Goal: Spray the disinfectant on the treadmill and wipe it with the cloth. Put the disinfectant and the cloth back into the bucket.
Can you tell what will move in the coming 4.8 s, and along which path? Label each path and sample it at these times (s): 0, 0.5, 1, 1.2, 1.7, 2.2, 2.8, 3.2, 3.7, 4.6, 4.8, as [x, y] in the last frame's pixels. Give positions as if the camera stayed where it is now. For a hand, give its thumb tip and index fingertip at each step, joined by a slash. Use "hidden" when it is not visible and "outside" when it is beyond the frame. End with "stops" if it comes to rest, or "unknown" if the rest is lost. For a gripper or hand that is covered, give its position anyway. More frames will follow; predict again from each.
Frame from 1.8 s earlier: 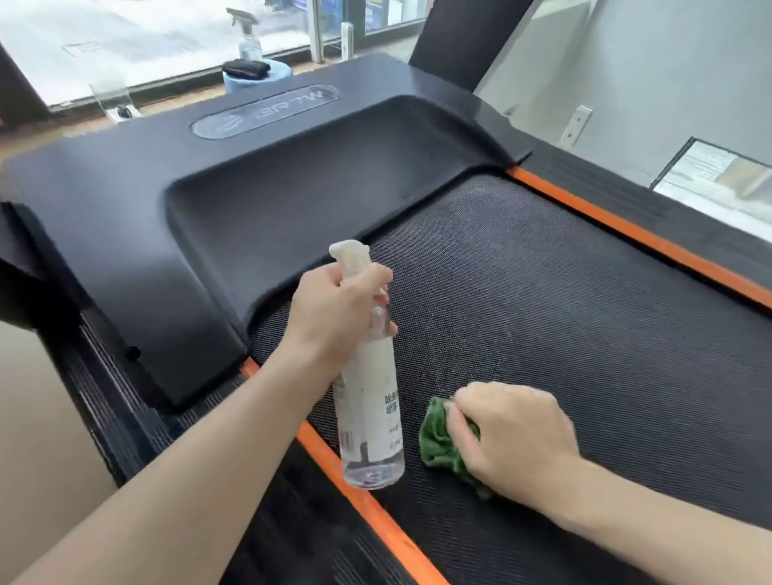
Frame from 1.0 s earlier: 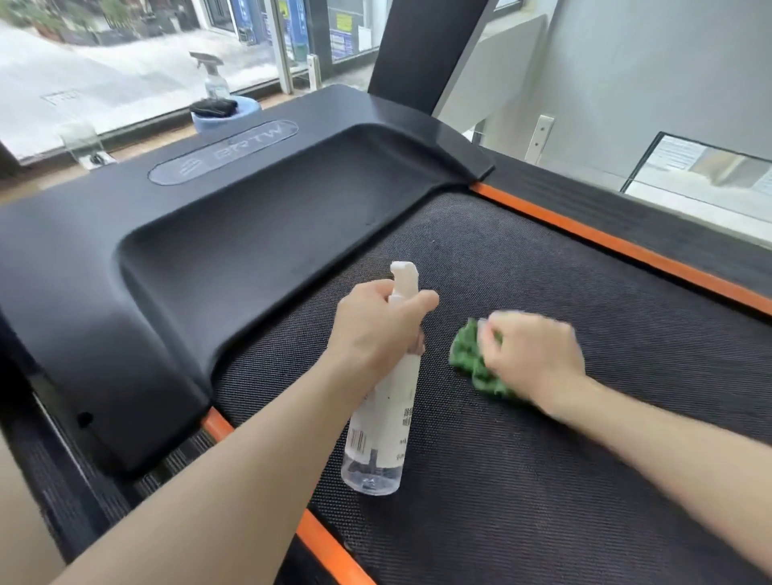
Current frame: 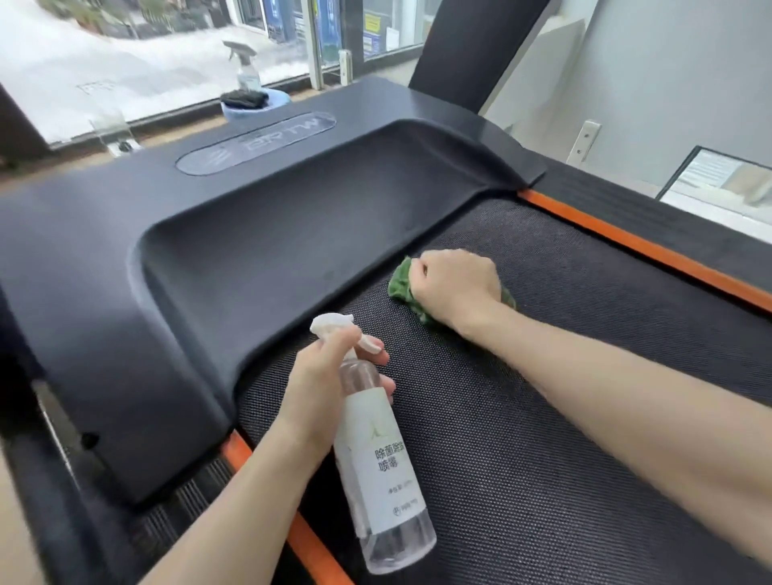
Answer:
clear spray bottle with white label: [376, 449] [382, 442] outside outside outside outside hidden hidden hidden hidden hidden
green cloth: [420, 293] [452, 306] [373, 509] [215, 493] outside outside hidden outside outside hidden outside
left hand: [366, 331]/[378, 353] [363, 335]/[370, 360] [145, 432]/[161, 439] outside outside outside unknown
right hand: [423, 258]/[431, 277] [459, 275]/[463, 294] [326, 419]/[355, 447] [121, 409]/[195, 427] outside outside outside outside outside outside outside

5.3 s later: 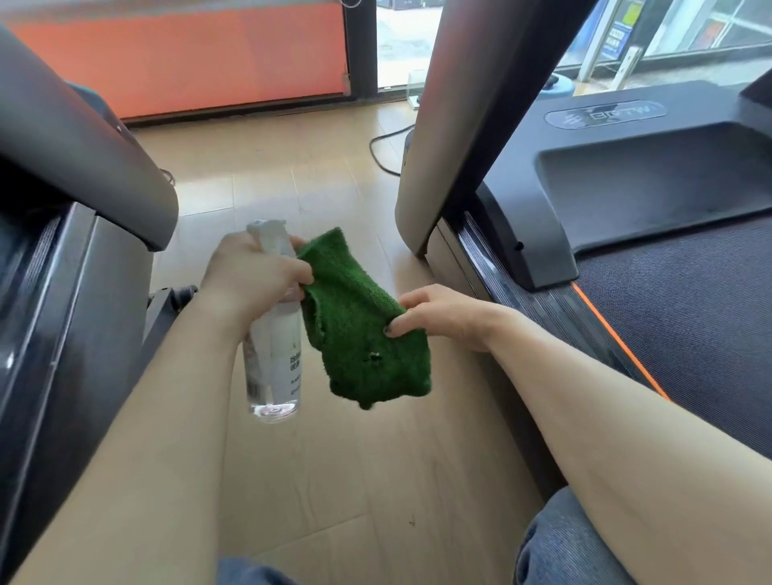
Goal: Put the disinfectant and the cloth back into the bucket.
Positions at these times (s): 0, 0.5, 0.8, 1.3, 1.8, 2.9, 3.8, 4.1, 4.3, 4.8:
clear spray bottle with white label: [273, 330] [316, 398] [328, 381] [307, 323] [251, 214] outside outside outside outside [514, 60]
green cloth: [362, 323] [401, 317] [392, 309] [350, 275] [305, 174] outside outside outside outside [542, 74]
left hand: [308, 277]/[303, 254] [375, 327]/[361, 313] [371, 302]/[359, 273] [309, 265]/[312, 251] [248, 149]/[250, 150] outside outside outside outside [533, 54]/[537, 47]
right hand: [384, 334]/[384, 328] [400, 268]/[396, 280] [396, 257]/[384, 258] [379, 240]/[358, 210] [343, 145]/[330, 141] outside outside outside outside [565, 70]/[570, 75]

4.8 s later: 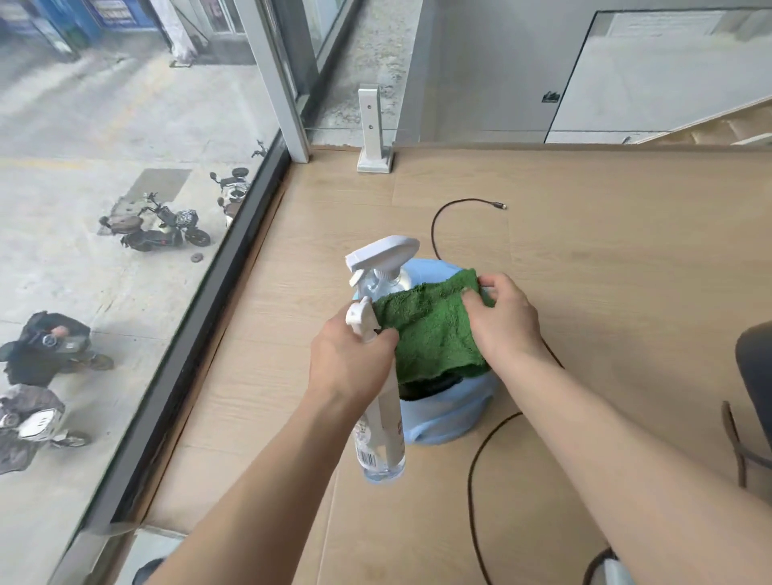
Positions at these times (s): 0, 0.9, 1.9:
clear spray bottle with white label: [379, 404] [451, 250] [437, 251]
left hand: [391, 334]/[388, 318] [410, 224]/[353, 163] [395, 312]/[349, 220]
right hand: [471, 287]/[477, 279] [443, 305]/[422, 241] [425, 292]/[461, 232]

